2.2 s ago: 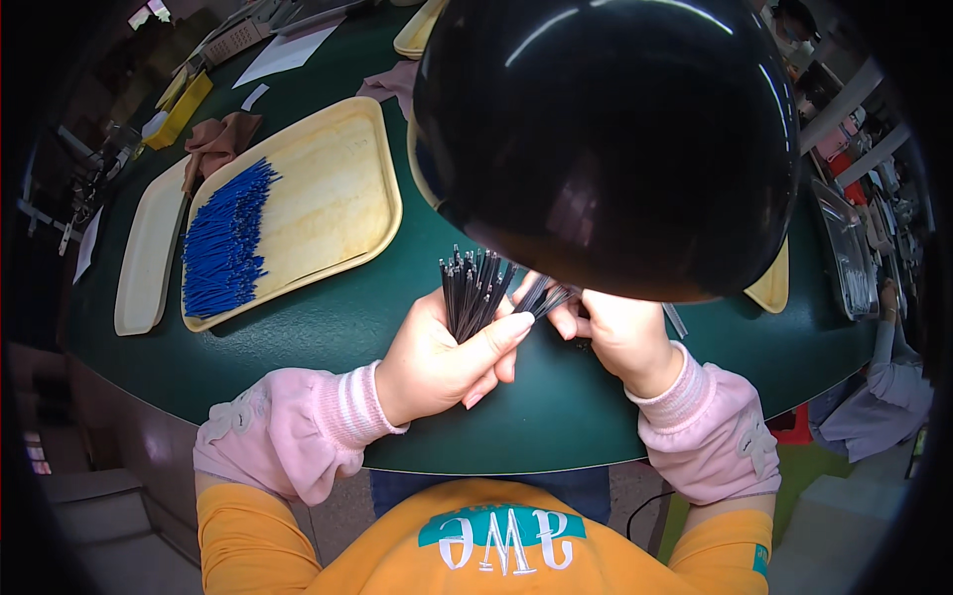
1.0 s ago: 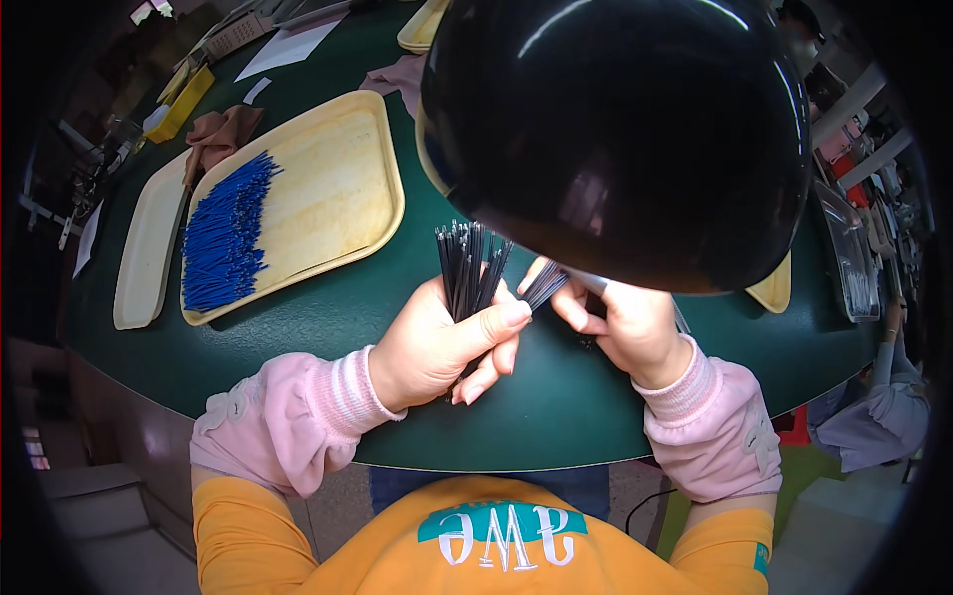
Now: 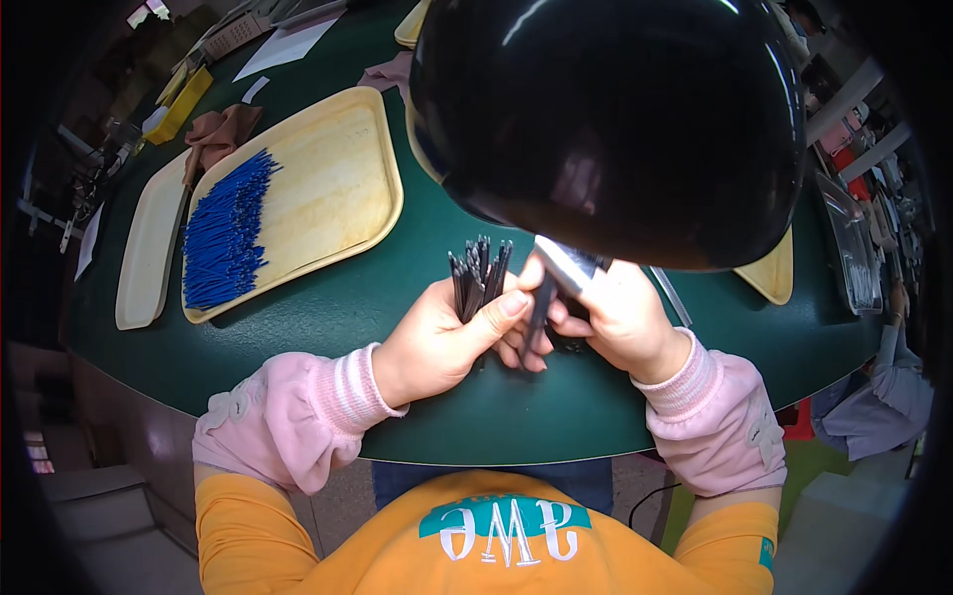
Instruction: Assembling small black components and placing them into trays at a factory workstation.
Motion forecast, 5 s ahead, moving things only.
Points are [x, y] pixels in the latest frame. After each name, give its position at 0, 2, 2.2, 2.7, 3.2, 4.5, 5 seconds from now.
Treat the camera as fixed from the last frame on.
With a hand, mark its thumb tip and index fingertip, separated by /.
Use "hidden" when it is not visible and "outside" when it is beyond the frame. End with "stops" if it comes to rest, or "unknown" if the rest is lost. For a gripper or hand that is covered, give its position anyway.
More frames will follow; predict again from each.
bundle of black wires: [478, 286] [452, 271] [461, 279] [492, 279] [477, 284] [463, 285] [467, 286]
left hand: [523, 291]/[535, 315] [499, 270]/[500, 303] [505, 285]/[509, 313] [533, 308]/[545, 335] [528, 311]/[517, 338] [523, 308]/[509, 331] [520, 308]/[512, 325]
right hand: [560, 257]/[541, 283] [713, 227]/[699, 204] [715, 190]/[700, 167] [615, 236]/[597, 262] [594, 254]/[551, 256] [595, 262]/[577, 253] [609, 253]/[576, 247]

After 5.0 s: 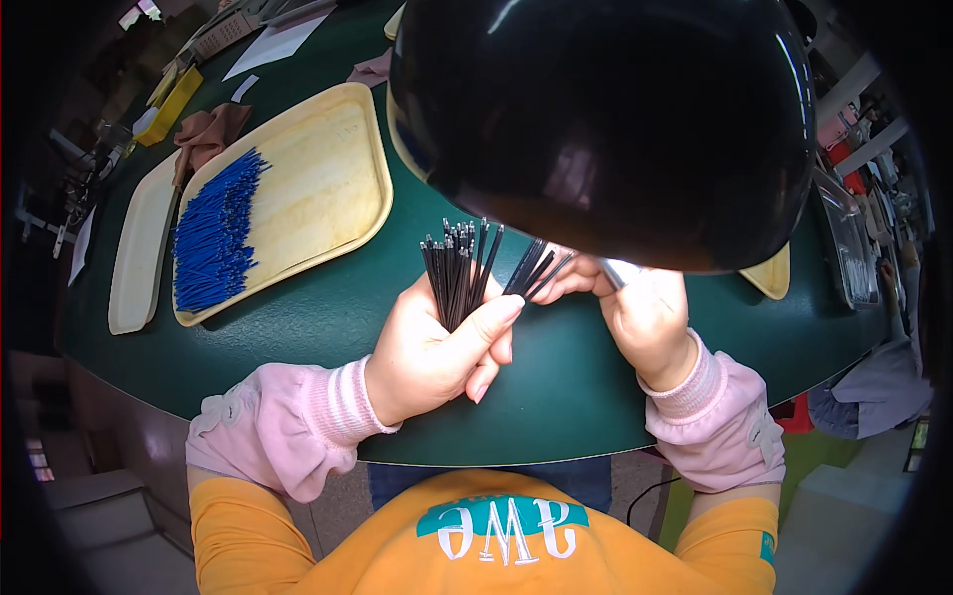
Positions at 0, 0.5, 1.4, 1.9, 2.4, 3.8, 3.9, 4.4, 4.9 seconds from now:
bundle of black wires: [457, 283] [471, 279] [459, 288] [487, 289] [471, 285] [463, 274] stops
bunch of black wires: hidden hidden hidden [584, 291] hidden [615, 256] [620, 255] [633, 247] [622, 256]
left hand: [512, 305]/[504, 322] [510, 303]/[516, 331] [518, 315]/[508, 337] [524, 309]/[543, 338] [525, 306]/[527, 330] [518, 301]/[508, 325] [516, 299]/[509, 328] [518, 300]/[507, 323] [514, 304]/[513, 309]
right hand: [604, 246]/[569, 240] [541, 303]/[517, 263] [597, 260]/[557, 246] [617, 221]/[581, 231] [576, 251]/[552, 254] [593, 250]/[548, 231] [605, 235]/[554, 209] [583, 260]/[561, 222] [577, 259]/[554, 222]

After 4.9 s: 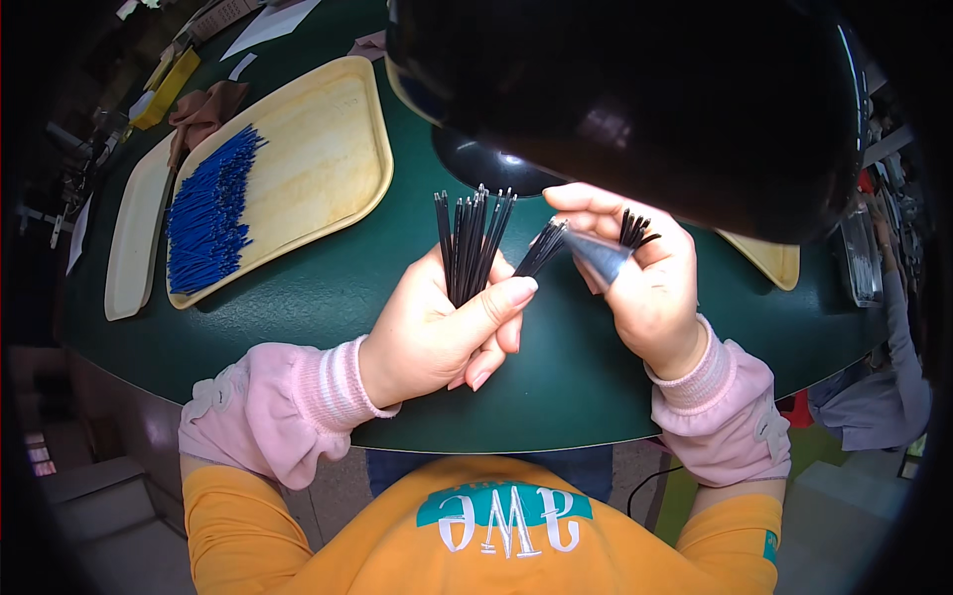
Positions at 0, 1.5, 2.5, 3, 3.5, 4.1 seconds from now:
bunch of black wires: [633, 237] [633, 253] [614, 261] [616, 257] [644, 249] [604, 252]
left hand: [518, 283]/[517, 288] [520, 276]/[523, 303] [509, 275]/[526, 318] [520, 282]/[523, 309] [522, 282]/[522, 309] [521, 274]/[533, 321]
right hand: [586, 237]/[562, 198] [592, 227]/[567, 224] [596, 233]/[564, 251] [612, 213]/[555, 216] [585, 241]/[570, 212] [544, 275]/[530, 259]

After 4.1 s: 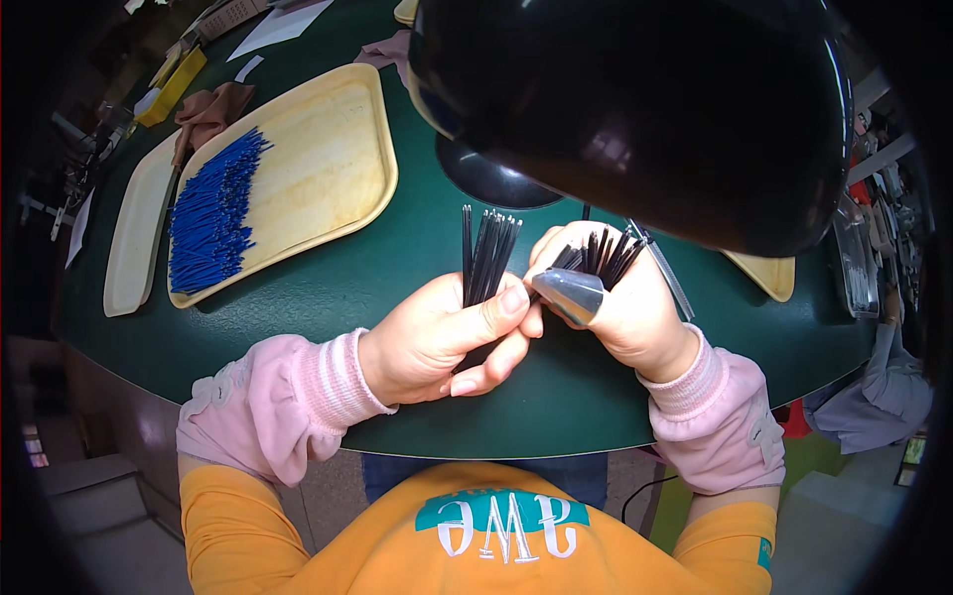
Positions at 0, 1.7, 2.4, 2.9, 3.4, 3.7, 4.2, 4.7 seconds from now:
bundle of black wires: [485, 265] [472, 281] [474, 283] [484, 280] [483, 285] [465, 279] [446, 276] [354, 189]
bunch of black wires: [602, 263] [640, 268] [635, 263] [640, 258] [608, 269] [611, 270] [652, 235] [593, 259]
single black wire: hidden hidden hidden hidden hidden hidden [513, 250] [476, 232]
left hand: [520, 283]/[531, 329] [519, 301]/[509, 299] [521, 299]/[509, 301] [527, 294]/[507, 297] [521, 296]/[516, 298] [507, 284]/[507, 295] [484, 267]/[503, 297] [397, 174]/[436, 192]
right hand: [543, 284]/[529, 268] [592, 260]/[571, 208] [594, 259]/[575, 202] [602, 245]/[581, 194] [552, 273]/[528, 255] [554, 268]/[534, 265] [620, 221]/[599, 218] [547, 257]/[519, 253]

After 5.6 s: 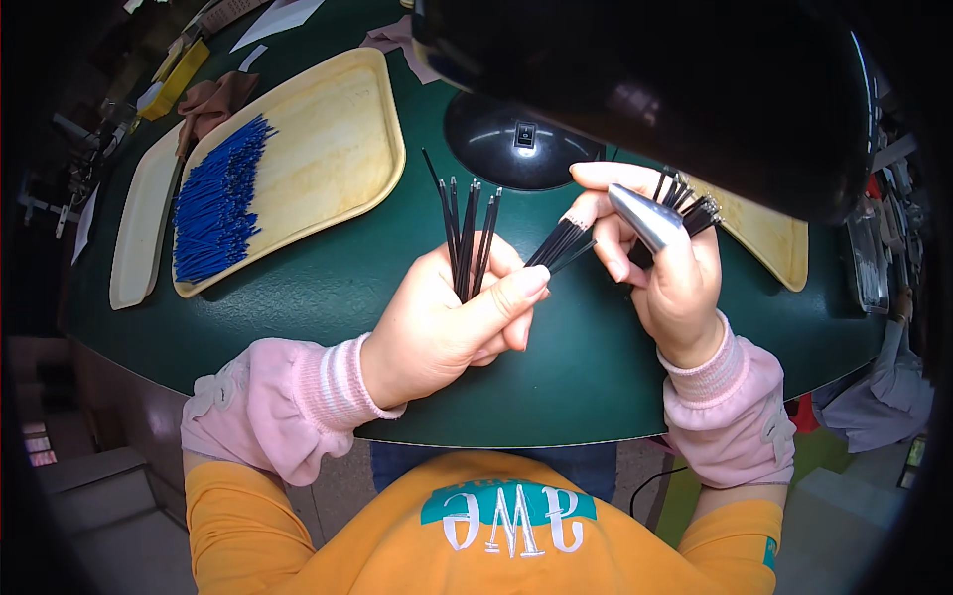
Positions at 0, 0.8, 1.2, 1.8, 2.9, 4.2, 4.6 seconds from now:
bundle of black wires: [469, 253] [484, 253] [470, 244] [480, 252] [499, 264] hidden [463, 249]
bunch of black wires: [682, 216] [628, 244] [665, 208] [613, 229] [638, 223] [660, 230] [645, 213]
left hand: [529, 272]/[534, 293] [520, 262]/[539, 308] [526, 264]/[535, 288] [532, 267]/[554, 301] [532, 269]/[565, 317] unknown
right hand: [610, 216]/[583, 184] [561, 259]/[536, 220] [624, 197]/[579, 166] [580, 236]/[547, 256] [622, 187]/[588, 208] [599, 225]/[573, 183] [593, 221]/[559, 197]

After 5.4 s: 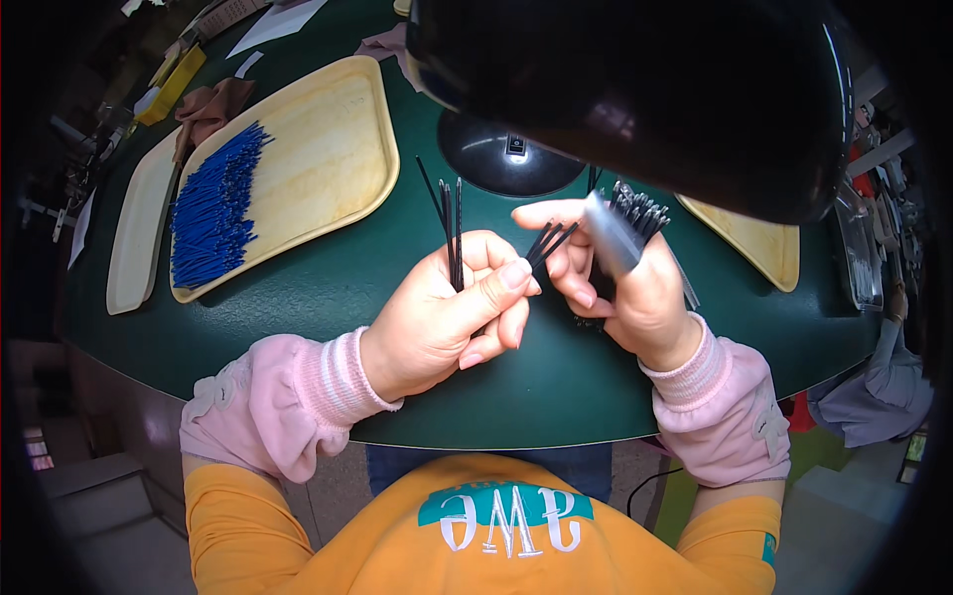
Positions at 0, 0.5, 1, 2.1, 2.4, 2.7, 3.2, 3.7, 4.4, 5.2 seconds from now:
bundle of black wires: [454, 253] [510, 303] [536, 246] [537, 251] [534, 247] [536, 250] hidden hidden hidden hidden
bunch of black wires: [630, 225] [597, 247] [643, 219] [639, 245] [640, 243] [638, 230] [614, 233] [610, 240] [575, 249] hidden
left hand: [513, 263]/[525, 290] [550, 318]/[560, 363] [513, 263]/[525, 285] [511, 263]/[512, 300] [502, 246]/[518, 274] [509, 257]/[524, 281] [519, 260]/[531, 284] [516, 259]/[535, 282] [529, 366]/[518, 362] [499, 306]/[502, 277]
right hand: [589, 223]/[540, 222] [547, 254]/[528, 259] [592, 222]/[564, 200] [572, 251]/[555, 202] [581, 243]/[557, 203] [585, 228]/[559, 195] [563, 248]/[541, 236] [566, 245]/[527, 235] [562, 264]/[582, 249] [630, 228]/[637, 207]

